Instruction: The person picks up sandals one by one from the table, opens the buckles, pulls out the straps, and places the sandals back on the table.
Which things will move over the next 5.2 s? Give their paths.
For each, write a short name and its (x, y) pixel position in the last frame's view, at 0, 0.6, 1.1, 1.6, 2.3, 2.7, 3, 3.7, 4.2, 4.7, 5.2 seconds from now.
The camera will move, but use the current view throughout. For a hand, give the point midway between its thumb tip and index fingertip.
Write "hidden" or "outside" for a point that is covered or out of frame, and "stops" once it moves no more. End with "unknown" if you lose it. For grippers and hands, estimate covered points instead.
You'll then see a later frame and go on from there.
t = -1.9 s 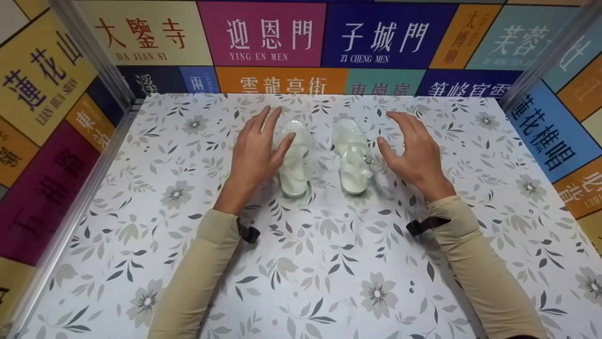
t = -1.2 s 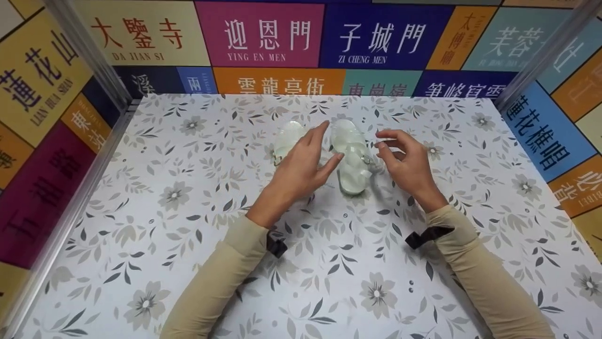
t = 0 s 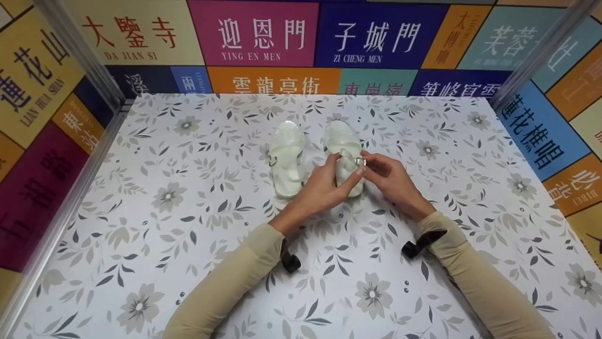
pale green jelly sandal: (345, 157) (337, 176) (337, 182) stops
left hand: (357, 157) (354, 183) (351, 173) (360, 185) (361, 185) (362, 186) (362, 186) (360, 186) stops
right hand: (364, 161) (359, 184) (356, 187) (364, 189) (362, 189) (364, 189) (365, 190) (364, 189) stops

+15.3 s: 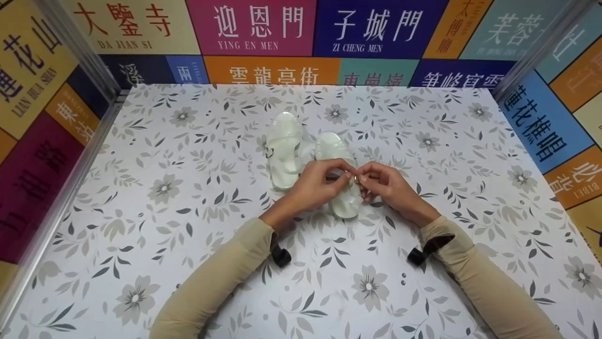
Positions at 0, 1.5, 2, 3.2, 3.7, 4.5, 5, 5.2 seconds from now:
pale green jelly sandal: (338, 174) (339, 174) (339, 174) (345, 144) stops
left hand: (359, 172) (346, 166) (349, 166) (355, 145) (350, 145) (345, 116) (317, 121) (303, 126)
right hand: (362, 175) (361, 171) (360, 170) (361, 145) (359, 145) (356, 132) (319, 146) (310, 150)

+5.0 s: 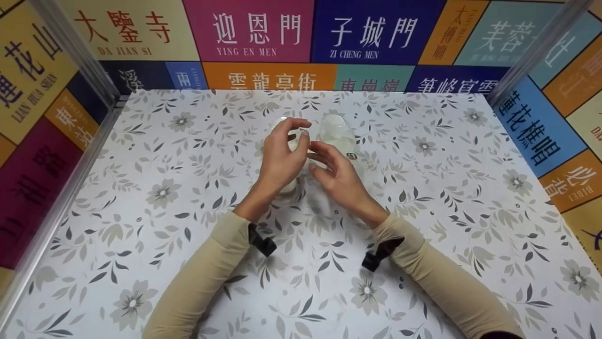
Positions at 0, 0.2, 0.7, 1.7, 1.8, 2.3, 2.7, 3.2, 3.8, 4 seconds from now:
pale green jelly sandal: (285, 155) (285, 155) (284, 156) (290, 164) (293, 164) (299, 171) (297, 176) stops
left hand: (314, 126) (301, 130) (279, 133) (280, 148) (284, 150) (292, 159) (289, 162) (287, 155) stops
right hand: (316, 150) (308, 154) (302, 161) (308, 171) (311, 176) (320, 185) (317, 188) (322, 178) (299, 161) (293, 172)

